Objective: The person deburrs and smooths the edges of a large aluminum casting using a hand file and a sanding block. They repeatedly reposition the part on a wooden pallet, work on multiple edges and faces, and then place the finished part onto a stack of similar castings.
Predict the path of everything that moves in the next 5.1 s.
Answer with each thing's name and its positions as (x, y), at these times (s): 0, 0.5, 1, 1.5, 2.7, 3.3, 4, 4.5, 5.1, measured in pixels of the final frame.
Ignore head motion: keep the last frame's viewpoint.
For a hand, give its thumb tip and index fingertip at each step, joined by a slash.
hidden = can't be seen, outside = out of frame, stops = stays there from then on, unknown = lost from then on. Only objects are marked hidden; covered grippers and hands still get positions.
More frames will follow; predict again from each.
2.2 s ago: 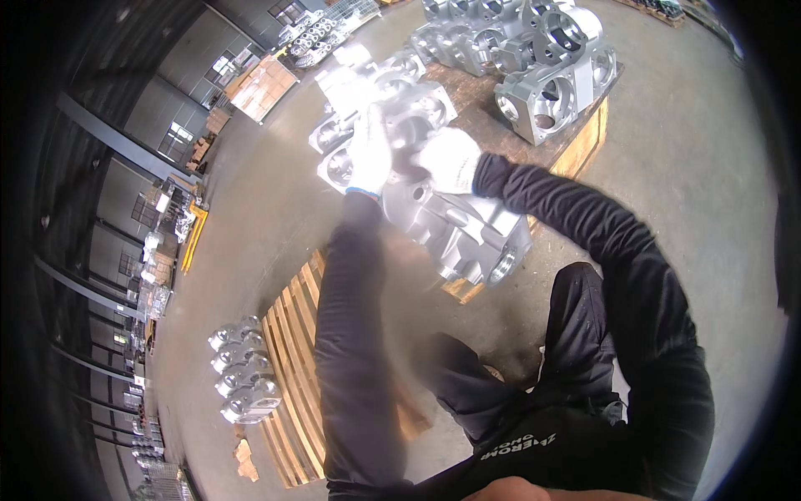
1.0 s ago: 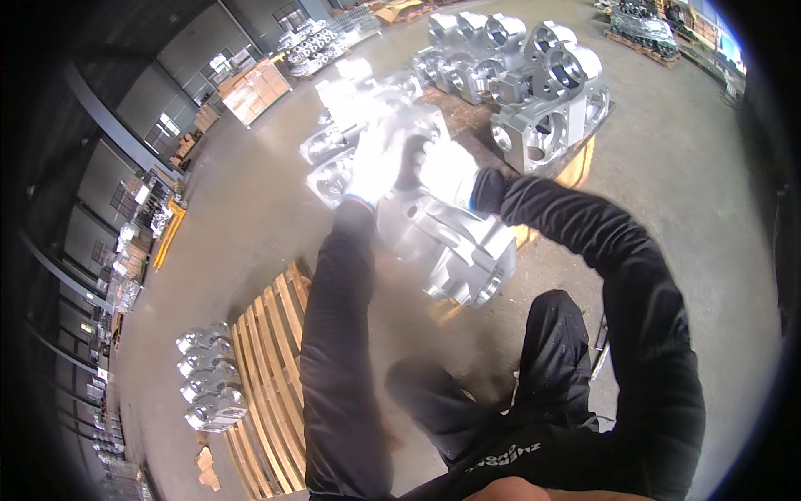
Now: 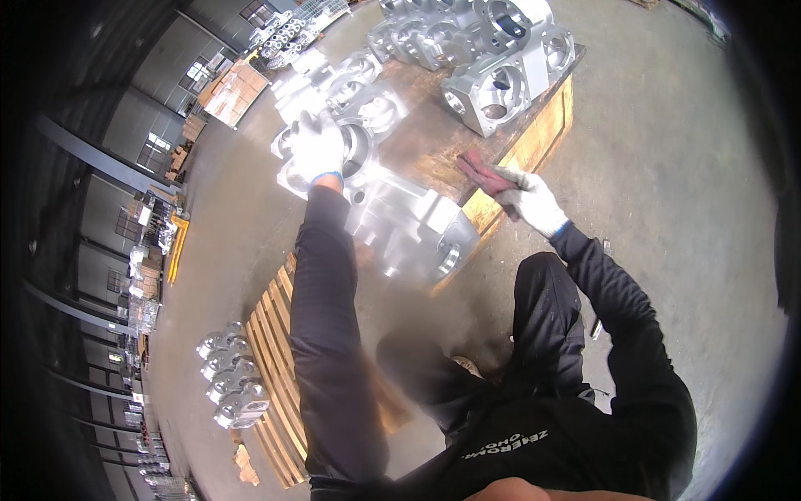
large aluminum casting: (382, 203) (375, 214) (354, 208) (347, 207) (359, 217) (383, 202) (384, 204) (380, 204) (371, 204)
maroon sanding pad: (486, 179) (439, 262) (362, 282) (351, 271) (370, 252) (336, 273) (335, 276) (364, 272) (355, 259)
left hand: (325, 112)/(305, 113) (336, 124)/(334, 118) (314, 157)/(322, 144) (286, 150)/(292, 139) (300, 225)/(305, 221) (308, 267)/(303, 255) (303, 264)/(302, 256) (379, 290)/(365, 279) (346, 249)/(341, 246)
right hand: (501, 197)/(489, 176) (446, 270)/(428, 250) (347, 293)/(354, 278) (362, 284)/(345, 272) (387, 276)/(380, 266) (339, 284)/(335, 276) (337, 290)/(332, 279) (374, 282)/(369, 264) (331, 132)/(333, 120)

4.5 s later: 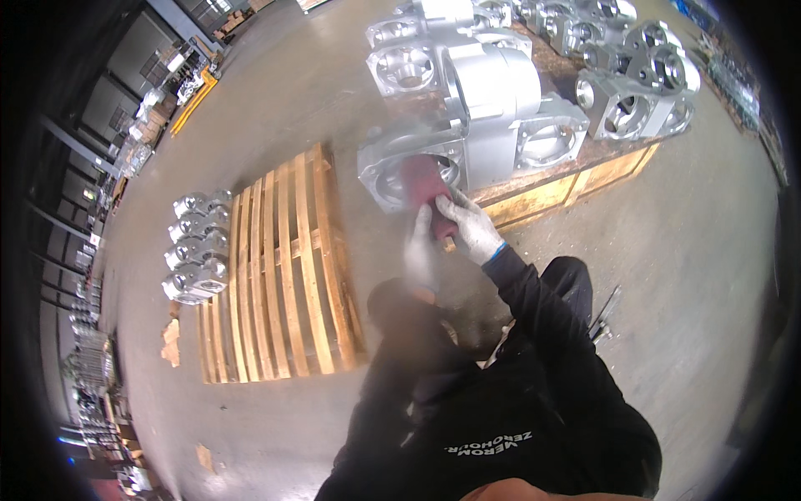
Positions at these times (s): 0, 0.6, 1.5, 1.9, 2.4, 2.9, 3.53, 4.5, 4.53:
large aluminum casting: (482, 135) (479, 129) (477, 132) (482, 133) (482, 133) (496, 127) (498, 144) (516, 134) (521, 137)
maroon sanding pad: (428, 192) (429, 173) (449, 178) (442, 201) (545, 195) (549, 145) (536, 165) (520, 159) (522, 160)
left hand: (437, 218)/(426, 199) (427, 158)/(420, 152) (444, 172)/(434, 165) (444, 203)/(435, 193) (543, 207)/(537, 203) (569, 95)/(553, 77) (534, 104)/(515, 97) (543, 103)/(524, 97) (548, 109)/(532, 100)
right hand: (435, 207)/(433, 187) (502, 40)/(502, 33) (506, 47)/(501, 42) (543, 153)/(559, 132) (545, 210)/(538, 202) (555, 163)/(552, 153) (538, 161)/(534, 156) (512, 173)/(512, 156) (514, 173)/(516, 153)

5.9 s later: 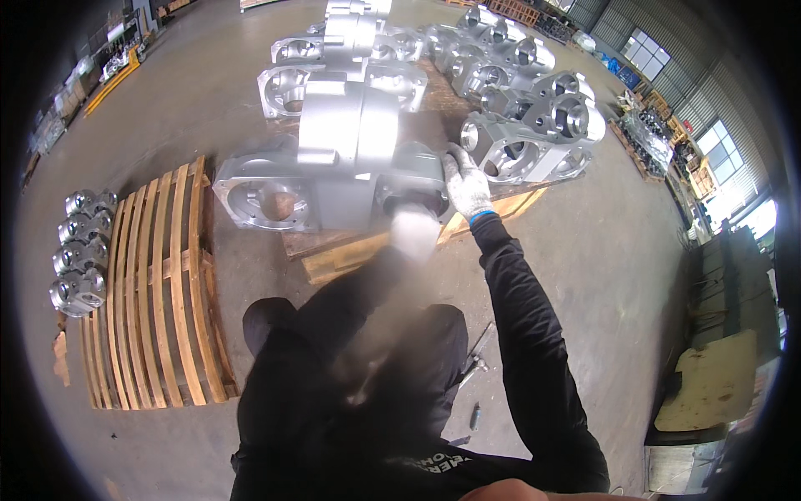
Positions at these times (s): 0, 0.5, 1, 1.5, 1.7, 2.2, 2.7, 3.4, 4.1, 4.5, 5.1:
large aluminum casting: (340, 173) (343, 168) (343, 169) (343, 169) (354, 163) (328, 158) (325, 157) (321, 154) (330, 158) (330, 155) (341, 152)
maroon sanding pad: (413, 207) (424, 206) (420, 225) (489, 227) (463, 195) (413, 235) (397, 249) (408, 234) (412, 247) (366, 167) (306, 141)
left hand: (420, 224)/(417, 224) (428, 203)/(435, 198) (419, 232)/(416, 226) (361, 195)/(308, 174) (318, 105)/(288, 82) (266, 67)/(256, 54) (293, 52)/(279, 56) (288, 50)/(275, 52) (304, 57)/(287, 52) (315, 56)/(302, 53) (309, 61)/(302, 52)
right hand: (448, 159)/(449, 150) (444, 159)/(446, 150) (448, 233)/(452, 217) (488, 230)/(485, 220) (467, 205)/(465, 194) (423, 267)/(420, 237) (394, 260)/(391, 243) (397, 244)/(391, 232) (417, 267)/(413, 244) (393, 208)/(378, 171) (297, 154)/(309, 135)

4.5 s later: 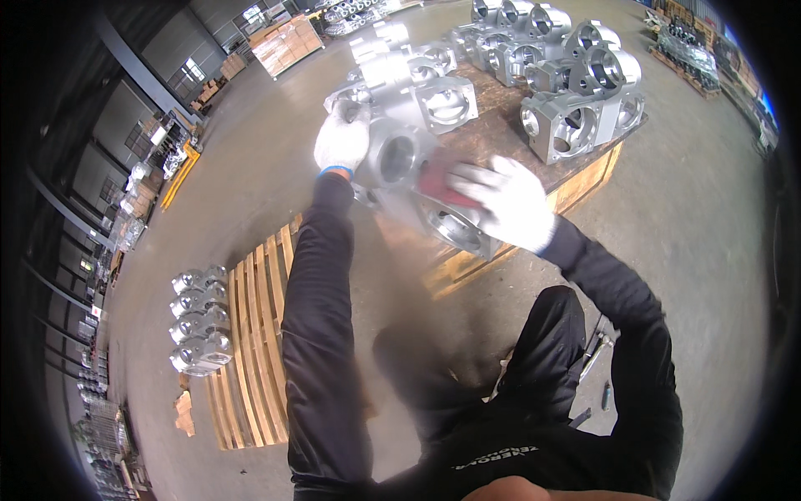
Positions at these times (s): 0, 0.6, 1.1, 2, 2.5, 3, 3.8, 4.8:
large aluminum casting: (416, 182) (424, 176) (408, 174) (405, 198) (398, 206) (403, 206) (410, 195) (400, 197)
maroon sanding pad: (448, 183) (391, 177) (399, 176) (507, 219) (484, 221) (438, 131) (444, 155) hidden
left hand: (367, 106)/(354, 106) (363, 111)/(354, 105) (353, 113)/(346, 108) (340, 121)/(343, 118) (336, 117)/(339, 116) (341, 125)/(345, 123) (354, 129)/(355, 118) (368, 120)/(360, 128)
right hand: (483, 210)/(459, 184) (387, 190)/(391, 171) (434, 203)/(409, 180) (524, 234)/(506, 210) (492, 239)/(490, 234) (447, 146)/(439, 132) (435, 146)/(428, 150) (601, 301)/(612, 302)

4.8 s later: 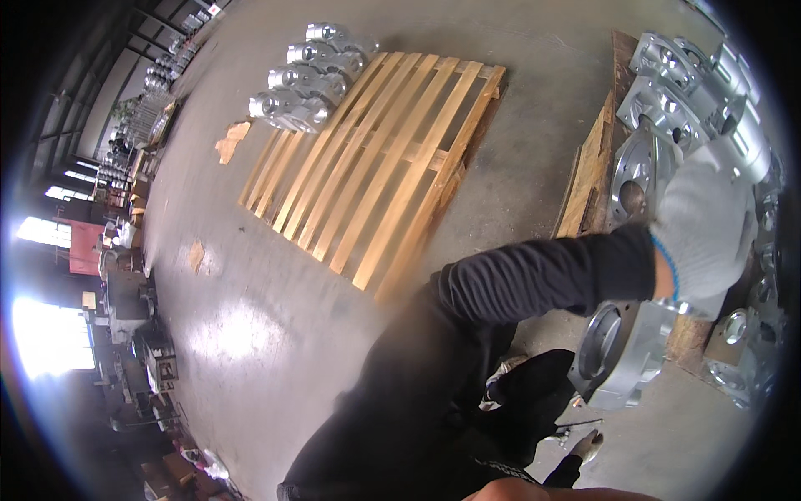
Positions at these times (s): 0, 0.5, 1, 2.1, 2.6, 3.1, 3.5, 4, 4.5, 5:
large aluminum casting: (651, 269) (651, 259) (613, 279) (469, 88) (372, 68) stops
left hand: (732, 219)/(717, 197) (716, 241)/(697, 243) (649, 306)/(637, 306) (463, 89)/(465, 95) (380, 61)/(382, 63) (386, 71)/(381, 70) (370, 54)/(369, 59) (320, 148)/(321, 155) (362, 163)/(359, 168) (556, 137)/(546, 142)
right hand: (595, 428)/(597, 435) (662, 395)/(638, 376) (656, 341)/(662, 333) (477, 43)/(472, 59) (356, 33)/(371, 42) (348, 31)/(359, 41) (363, 47)/(376, 52) (499, 171)/(504, 181) (589, 356)/(588, 357) (728, 295)/(730, 293)

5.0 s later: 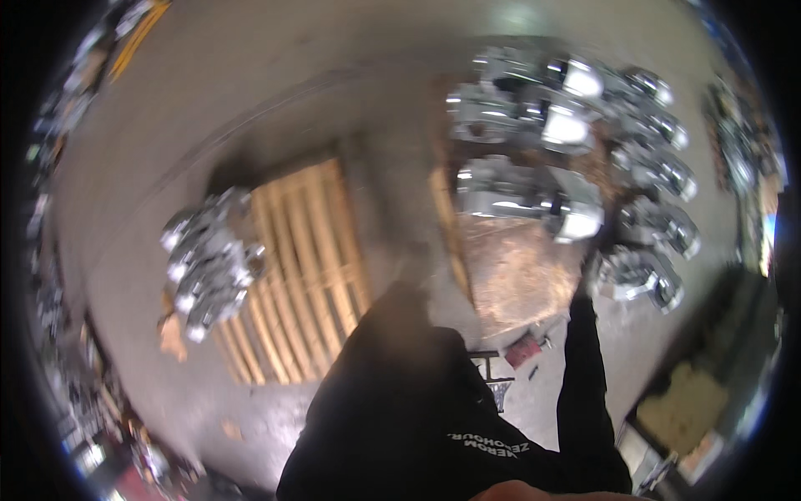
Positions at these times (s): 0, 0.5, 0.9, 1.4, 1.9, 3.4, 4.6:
large aluminum casting: (526, 197) (539, 200) (556, 254) (552, 307) (549, 345) (521, 271) (552, 344)
metal hand file: hidden hidden (569, 336) (569, 336) hidden (518, 326) (555, 308)
left hand: (422, 249)/(416, 245) (442, 185)/(444, 186) (452, 260)/(453, 248) (450, 308)/(446, 291) (447, 284)/(447, 266) (555, 311)/(554, 286) (582, 327)/(581, 315)
right hand: (588, 260)/(591, 253) (580, 219)/(571, 213) (572, 261)/(569, 252) (562, 331)/(564, 314) (581, 337)/(582, 315) (510, 343)/(518, 342) (542, 320)/(555, 310)

